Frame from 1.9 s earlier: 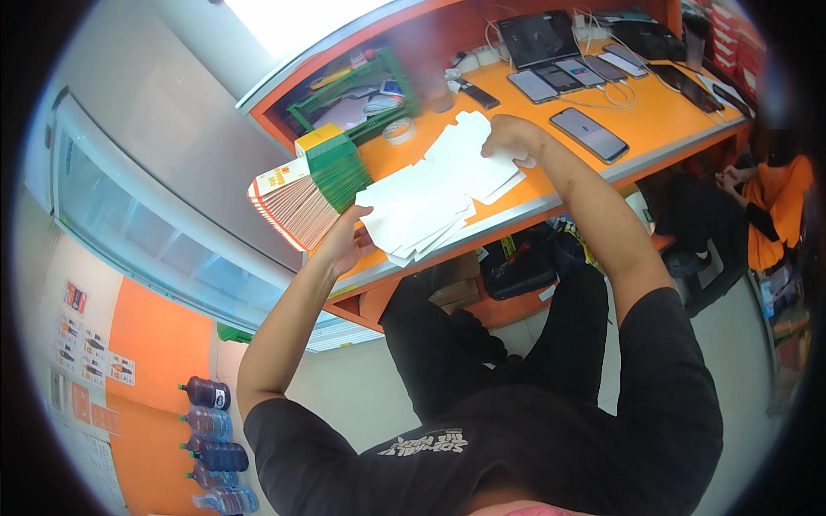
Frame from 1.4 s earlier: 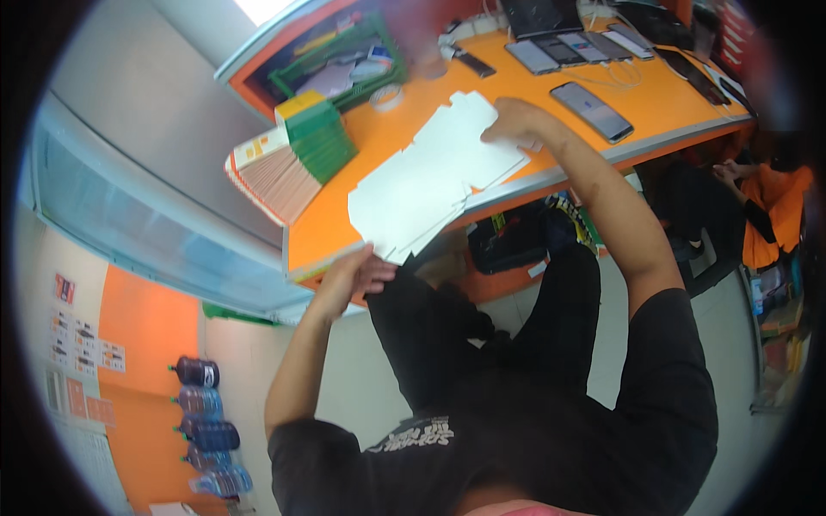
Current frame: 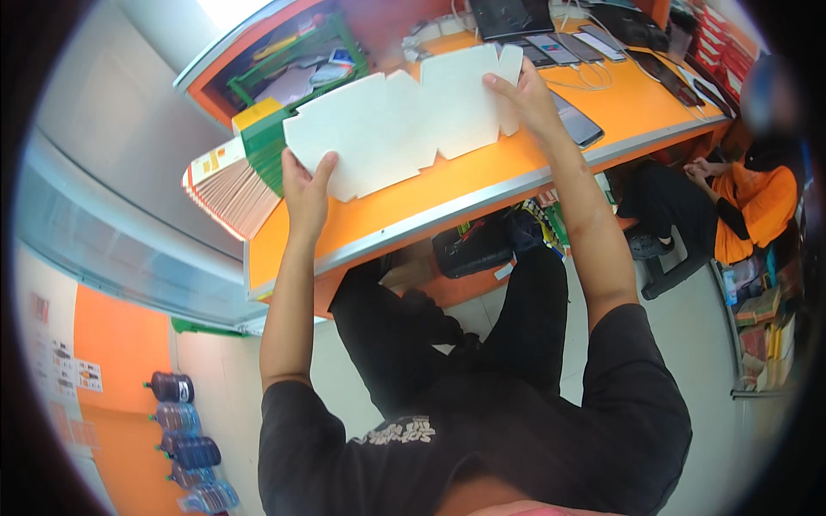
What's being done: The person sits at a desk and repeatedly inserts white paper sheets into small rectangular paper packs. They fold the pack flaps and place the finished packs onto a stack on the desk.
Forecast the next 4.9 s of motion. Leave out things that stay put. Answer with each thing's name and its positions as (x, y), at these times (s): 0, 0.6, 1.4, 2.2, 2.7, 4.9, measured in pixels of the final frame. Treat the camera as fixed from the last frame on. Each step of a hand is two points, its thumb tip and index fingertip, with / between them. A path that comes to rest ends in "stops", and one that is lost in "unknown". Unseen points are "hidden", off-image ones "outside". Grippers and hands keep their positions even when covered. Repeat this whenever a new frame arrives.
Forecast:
stack of flat white die-cut box blanks: (407, 121) (398, 121) (395, 118) (403, 118) (400, 112) (435, 145)
left hand: (332, 154)/(310, 137) (330, 156)/(309, 144) (327, 159)/(302, 151) (321, 158)/(303, 150) (323, 160)/(304, 152) (385, 212)/(381, 198)
right hand: (485, 82)/(489, 65) (486, 90)/(485, 77) (476, 104)/(482, 86) (471, 103)/(478, 73) (473, 103)/(480, 77) (478, 128)/(481, 129)

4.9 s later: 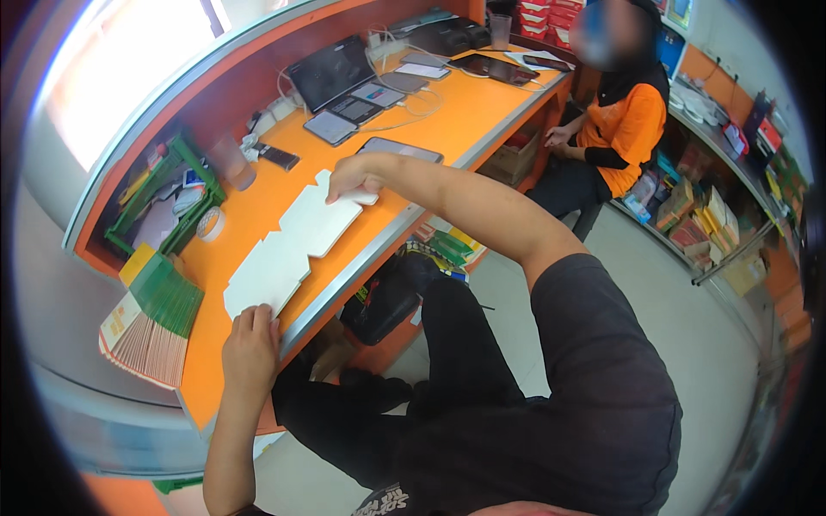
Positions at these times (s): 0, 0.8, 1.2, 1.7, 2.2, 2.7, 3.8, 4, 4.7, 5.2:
stack of flat white die-cut box blanks: (294, 241) (305, 218) (303, 263) (280, 256) (285, 265) (279, 253) (285, 261) stops
left hand: (275, 323)/(266, 313) (259, 304)/(257, 304) (267, 299)/(250, 284) (269, 291)/(262, 283) (267, 296)/(264, 289) (254, 297)/(248, 289) (271, 342)/(258, 321) (265, 370)/(244, 345) (237, 333)/(237, 338) (241, 335)/(220, 304)
right hand: (328, 206)/(332, 204) (282, 298)/(284, 278) (283, 283)/(291, 257) (295, 282)/(299, 259) (297, 263)/(294, 255) (332, 257)/(321, 236) (334, 251)/(327, 215) stops

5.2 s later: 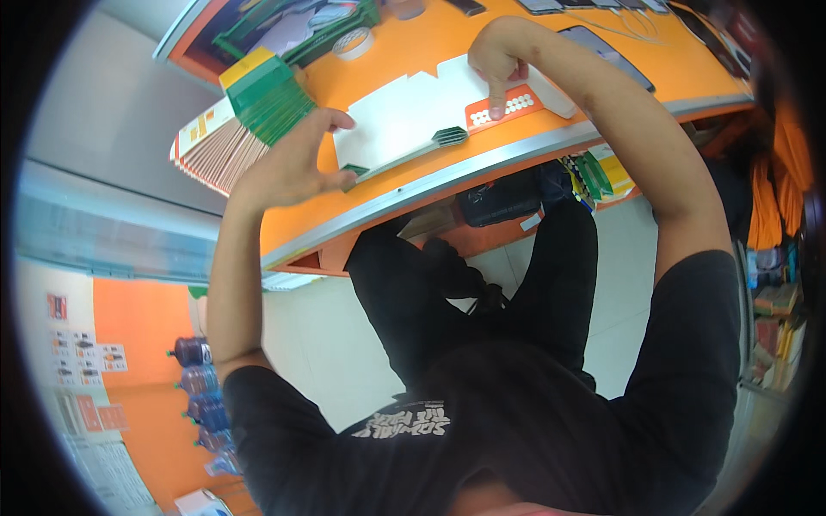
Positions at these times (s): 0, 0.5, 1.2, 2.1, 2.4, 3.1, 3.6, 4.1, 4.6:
stack of flat white die-cut box blanks: (439, 106) (427, 96) (443, 109) (453, 96) (449, 98) (451, 93) (450, 101) (433, 93) (401, 112)
left hand: (355, 165)/(342, 123) (385, 147)/(382, 135) (390, 158)/(399, 149) (468, 187)/(479, 128) (491, 186)/(483, 169) (480, 155)/(480, 139) (406, 179)/(425, 170) (354, 156)/(359, 141) (387, 194)/(388, 187)
right hand: (500, 118)/(501, 75) (544, 132)/(536, 95) (557, 136)/(557, 120) (535, 178)/(529, 167) (509, 178)/(507, 170) (503, 159)/(508, 114) (553, 157)/(539, 144) (478, 161)/(461, 149) (431, 191)/(423, 183)

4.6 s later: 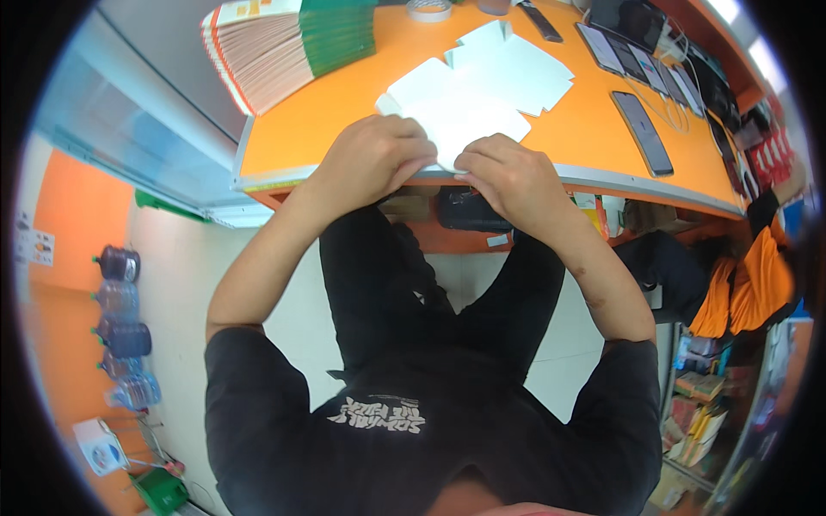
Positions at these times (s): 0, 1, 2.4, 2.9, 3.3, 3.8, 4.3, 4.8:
stack of flat white die-cut box blanks: (475, 90) (472, 94) (522, 95) (522, 93) (491, 108) (486, 101) (489, 128) (464, 118)
left hand: (422, 159)/(426, 153) (439, 160)/(431, 146) (483, 135)/(483, 131) (491, 163)/(496, 143) (417, 151)/(430, 144) (413, 178)/(404, 147) (419, 144)/(403, 135) (419, 144)/(403, 114)
right hand: (470, 174)/(465, 164) (473, 162)/(476, 156) (533, 174)/(535, 165) (519, 159)/(523, 152) (513, 172)/(502, 147) (456, 155)/(453, 150) (448, 144)/(443, 112) (458, 157)/(472, 112)

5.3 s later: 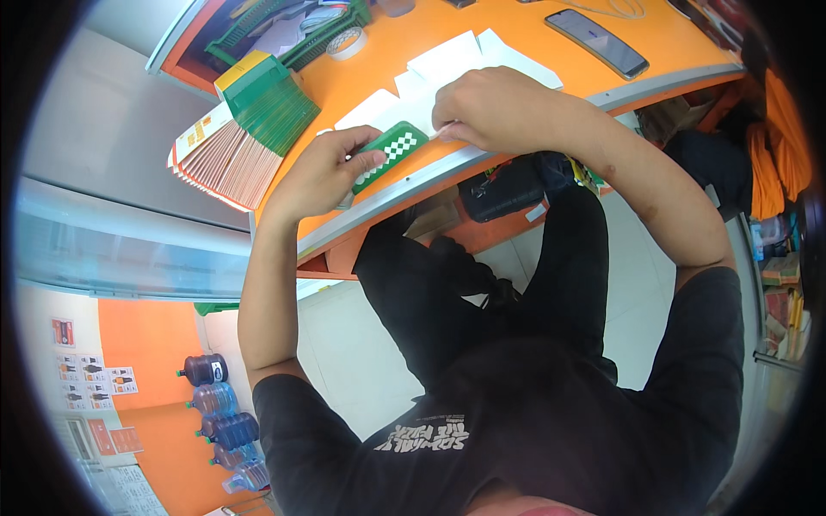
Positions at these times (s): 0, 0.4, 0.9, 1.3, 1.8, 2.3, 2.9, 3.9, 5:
stack of flat white die-cut box blanks: (426, 101) (423, 121) (419, 107) (427, 116) (434, 115) (441, 105) (432, 105) (464, 123) (461, 100)
left hand: (383, 158)/(383, 157) (390, 174)/(392, 163) (376, 165)/(378, 152) (383, 188)/(395, 175) (393, 190)/(401, 176) (383, 184)/(395, 172) (377, 185)/(395, 168) (396, 116)/(409, 90) (451, 141)/(433, 142)
right hand: (456, 140)/(455, 130) (429, 141)/(435, 109) (517, 135)/(509, 115) (513, 121)/(510, 111) (491, 104)/(504, 84) (561, 125)/(557, 111) (541, 105)/(543, 76) (534, 179)/(526, 167) (483, 141)/(488, 128)

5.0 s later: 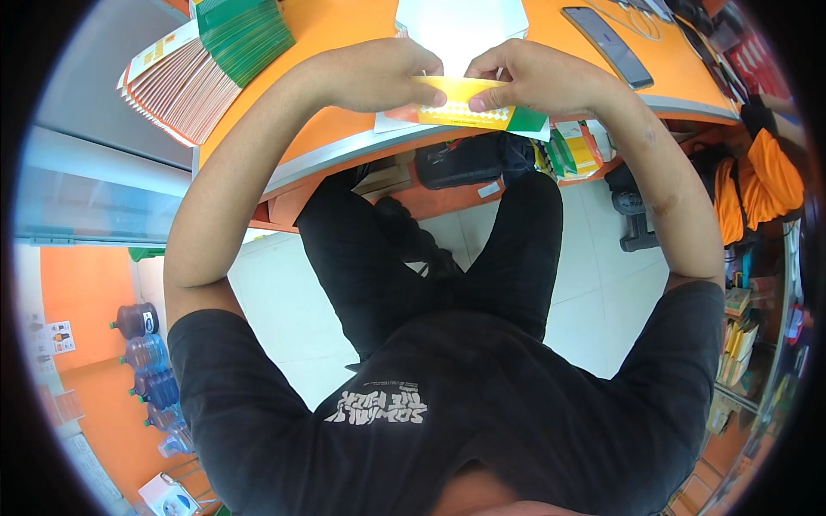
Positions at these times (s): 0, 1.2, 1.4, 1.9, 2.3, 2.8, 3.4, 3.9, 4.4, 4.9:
stack of flat white die-cut box blanks: (461, 58) (398, 41) (378, 32) (322, 117) (498, 28) (524, 81) (527, 88) (488, 83) (503, 82) (524, 68)
left hand: (439, 97)/(416, 95) (263, 45)/(265, 33) (251, 21)/(248, 8) outside (347, 10)/(348, 0) (480, 103)/(478, 60) (482, 110)/(483, 65) (491, 98)/(493, 90) (493, 104)/(491, 70) (504, 103)/(485, 60)
right hand: (474, 106)/(480, 94) (553, 46)/(545, 26) (529, 97)/(520, 52) (376, 249)/(358, 199) (633, 47)/(612, 41) (609, 82)/(595, 77) (559, 45)/(562, 59) outside/(449, 22) outside/(469, 3) (609, 39)/(595, 30)

